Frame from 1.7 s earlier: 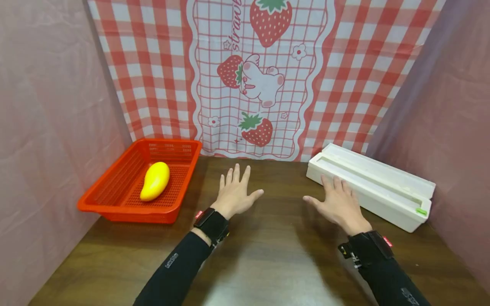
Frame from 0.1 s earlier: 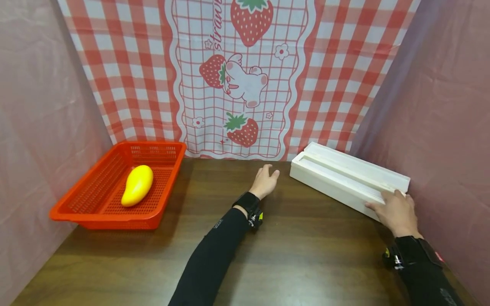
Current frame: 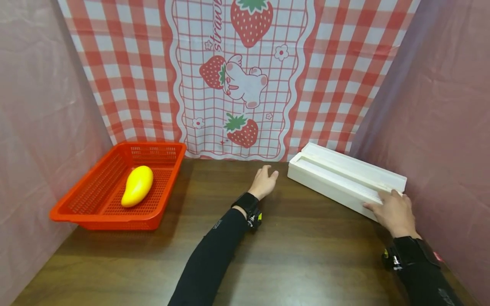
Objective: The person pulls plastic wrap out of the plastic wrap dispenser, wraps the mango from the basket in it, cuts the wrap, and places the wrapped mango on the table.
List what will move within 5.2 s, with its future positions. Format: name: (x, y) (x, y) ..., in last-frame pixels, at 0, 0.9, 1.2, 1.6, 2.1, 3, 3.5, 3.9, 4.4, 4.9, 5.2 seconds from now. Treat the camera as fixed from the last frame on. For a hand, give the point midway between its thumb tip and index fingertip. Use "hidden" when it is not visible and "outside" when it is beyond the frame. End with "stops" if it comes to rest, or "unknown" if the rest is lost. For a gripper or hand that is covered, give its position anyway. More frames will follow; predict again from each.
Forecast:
white plastic wrap dispenser: (346, 181) (304, 179) (292, 177) (278, 176) (260, 174) (254, 172) (254, 170) (254, 168) stops
left hand: (278, 168) (261, 164) (252, 163) (239, 166) (223, 167) (222, 168) (223, 166) (224, 165) (224, 162) (224, 160) (230, 161)
right hand: (373, 197) (334, 193) (322, 190) (309, 187) (294, 182) (286, 178) (285, 175) (284, 172) (284, 169) stops

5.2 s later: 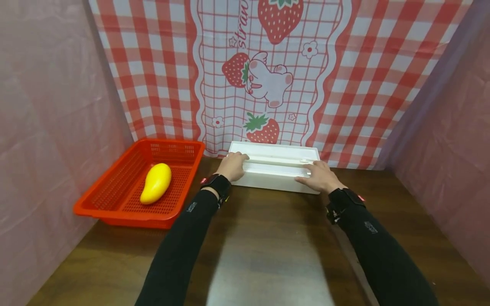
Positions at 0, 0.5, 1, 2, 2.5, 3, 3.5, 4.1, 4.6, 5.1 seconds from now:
right hand: (302, 171) (297, 169) (299, 169) (313, 169) (312, 164) (313, 164) (315, 162) stops

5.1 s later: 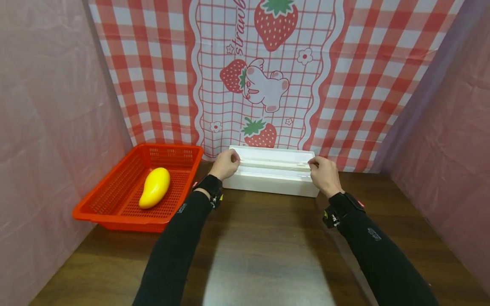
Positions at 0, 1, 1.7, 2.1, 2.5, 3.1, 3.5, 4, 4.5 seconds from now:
left hand: (244, 161) (244, 164) (242, 158) (242, 155) (241, 154) (242, 152) stops

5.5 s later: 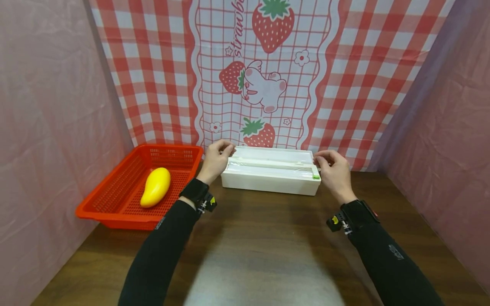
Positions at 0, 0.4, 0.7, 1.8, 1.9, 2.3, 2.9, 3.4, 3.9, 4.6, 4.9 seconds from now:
left hand: (239, 147) (239, 146) (238, 146) (236, 146) (236, 146) (235, 146) (234, 146) (233, 145) (232, 146) stops
right hand: (321, 155) (323, 155) (324, 155) (327, 154) (327, 155) (328, 154) (331, 154) (332, 155) (335, 155) (337, 157) (339, 157)

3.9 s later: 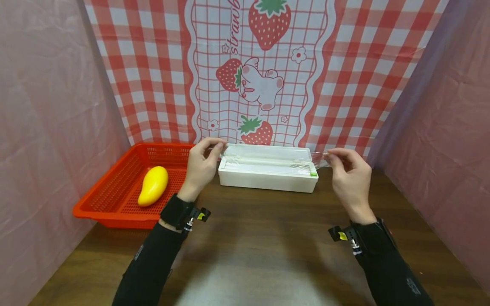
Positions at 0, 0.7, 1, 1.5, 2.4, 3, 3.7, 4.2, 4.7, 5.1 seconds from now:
clear plastic wrap sheet: (273, 157) (273, 157) (274, 157) (274, 158) (274, 160) (273, 167) (272, 190) (268, 209) (268, 214) (267, 213)
left hand: (229, 144) (226, 144) (226, 145) (225, 146) (221, 147) (223, 153) (237, 182) (242, 212) (239, 231) (234, 238)
right hand: (332, 153) (334, 154) (336, 154) (338, 157) (342, 161) (336, 167) (323, 192) (311, 220) (307, 242) (311, 252)

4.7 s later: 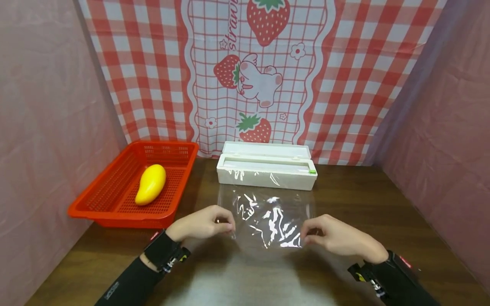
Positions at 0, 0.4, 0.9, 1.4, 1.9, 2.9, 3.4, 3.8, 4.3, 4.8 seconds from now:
left hand: (238, 230) (232, 237) (229, 242) (229, 252) (226, 257) (227, 251) (225, 256) (224, 258) (229, 258) (230, 251)
right hand: (307, 241) (311, 250) (313, 254) (317, 263) (318, 264) (319, 266) (317, 267) (318, 269) (317, 266) (312, 258)

